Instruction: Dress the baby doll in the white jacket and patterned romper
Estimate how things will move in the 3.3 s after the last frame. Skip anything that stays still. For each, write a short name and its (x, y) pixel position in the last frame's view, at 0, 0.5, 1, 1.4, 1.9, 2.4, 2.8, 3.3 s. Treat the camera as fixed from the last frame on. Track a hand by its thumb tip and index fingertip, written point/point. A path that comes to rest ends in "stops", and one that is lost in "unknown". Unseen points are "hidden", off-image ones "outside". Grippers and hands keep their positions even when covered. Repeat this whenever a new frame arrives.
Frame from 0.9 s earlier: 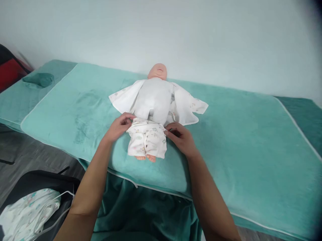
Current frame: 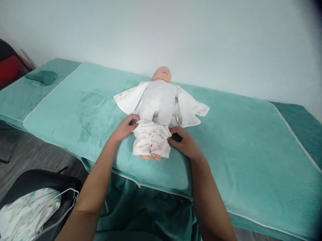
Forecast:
patterned romper pants: (152, 139) (155, 135) (156, 124) (158, 125) (158, 122) stops
left hand: (140, 124)/(139, 124) (141, 113)/(138, 115) (142, 95)/(140, 97) (149, 98)/(146, 98) (148, 88)/(142, 93) (149, 99)/(148, 102) (150, 98)/(153, 101) (148, 97)/(154, 100)
right hand: (168, 138)/(170, 136) (177, 127)/(178, 128) (174, 101)/(179, 103) (176, 100)/(175, 103) (170, 89)/(173, 93) (173, 100)/(175, 105) (174, 103)/(174, 106) (174, 106)/(173, 105)

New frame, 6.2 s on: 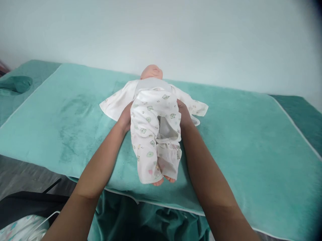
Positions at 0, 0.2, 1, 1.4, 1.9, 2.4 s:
right hand: (166, 104)/(162, 101) (166, 103)/(163, 100) (166, 105)/(168, 103) (170, 101)/(169, 101) (165, 86)/(167, 90) (162, 89)/(164, 92)

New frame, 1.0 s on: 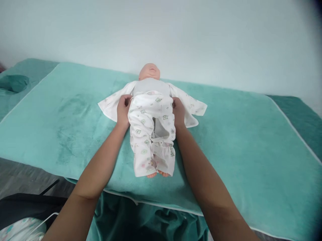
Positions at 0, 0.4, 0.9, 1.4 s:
left hand: (134, 100)/(133, 98) (142, 93)/(142, 91) (136, 85)/(135, 87) (140, 87)/(138, 90)
right hand: (165, 105)/(167, 103) (169, 102)/(169, 101) (165, 86)/(166, 90) (161, 89)/(163, 92)

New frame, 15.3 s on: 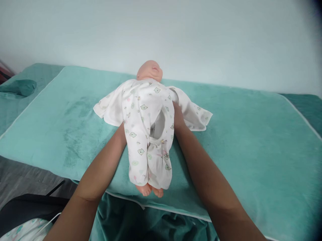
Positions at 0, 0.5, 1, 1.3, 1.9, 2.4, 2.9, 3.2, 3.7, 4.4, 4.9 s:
patterned romper pants: (149, 130) (150, 131) (151, 129) (148, 131) (145, 132) (145, 131) (145, 137) (146, 134) (148, 133) (147, 140) (148, 143)
baby doll: (149, 71) (150, 74) (149, 76) (147, 78) stops
right hand: (160, 106)/(161, 104) (163, 103)/(163, 105) (169, 107)/(167, 103) (172, 148)/(172, 133) (154, 179)/(151, 174) (144, 176)/(142, 176) (151, 196)/(146, 189) (164, 181)/(166, 173) (169, 186)/(166, 181) (170, 207)/(161, 197) (160, 145)/(160, 137)

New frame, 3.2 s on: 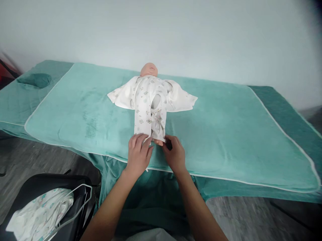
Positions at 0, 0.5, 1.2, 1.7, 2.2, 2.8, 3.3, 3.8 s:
left hand: (149, 148)/(152, 140) (158, 143)/(159, 141) (149, 152)/(151, 149) (144, 148)/(151, 144) (134, 129)/(137, 124) (139, 110)/(142, 103) (141, 110)/(143, 102) (132, 110)/(135, 112)
right hand: (163, 143)/(165, 137) (167, 144)/(165, 142) (168, 154)/(162, 149) (160, 114)/(160, 109) (169, 107)/(164, 104) (156, 110)/(155, 109) (157, 119)/(155, 120) (158, 118)/(156, 120)

